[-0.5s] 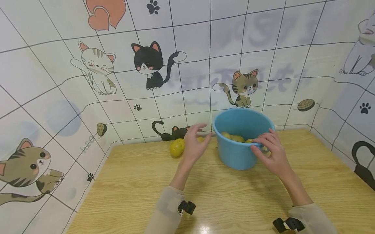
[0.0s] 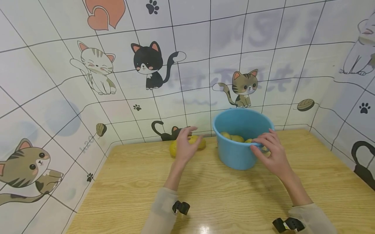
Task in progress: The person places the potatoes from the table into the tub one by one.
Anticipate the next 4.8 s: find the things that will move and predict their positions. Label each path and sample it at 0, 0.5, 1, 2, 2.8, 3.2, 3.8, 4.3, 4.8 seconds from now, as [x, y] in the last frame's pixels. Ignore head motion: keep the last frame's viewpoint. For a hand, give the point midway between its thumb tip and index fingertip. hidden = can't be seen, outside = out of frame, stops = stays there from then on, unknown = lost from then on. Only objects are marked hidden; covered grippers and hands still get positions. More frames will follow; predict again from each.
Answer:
yellow potato: [175, 148] [177, 146] [179, 144] [178, 146] [177, 145] [178, 140] [183, 135] [190, 130] [202, 127]
left hand: [202, 132] [195, 134] [187, 138] [180, 145] [178, 145] [179, 141] [183, 135] [192, 131] [203, 128]

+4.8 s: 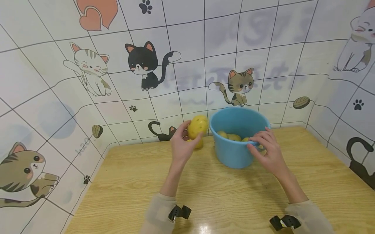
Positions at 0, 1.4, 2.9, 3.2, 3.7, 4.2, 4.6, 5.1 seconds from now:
yellow potato: [198, 127] [227, 122] [245, 139] stops
left hand: [199, 127] [228, 122] [208, 128] [202, 130] [195, 132] [194, 138] stops

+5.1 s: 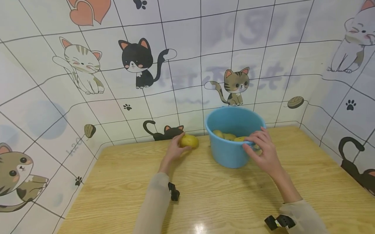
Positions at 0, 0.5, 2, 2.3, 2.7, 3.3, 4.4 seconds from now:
yellow potato: [189, 141] [189, 141] [186, 135] [186, 130] [190, 122] [206, 119] [230, 135]
left hand: [190, 140] [190, 141] [187, 136] [187, 131] [190, 125] [205, 121] [227, 125]

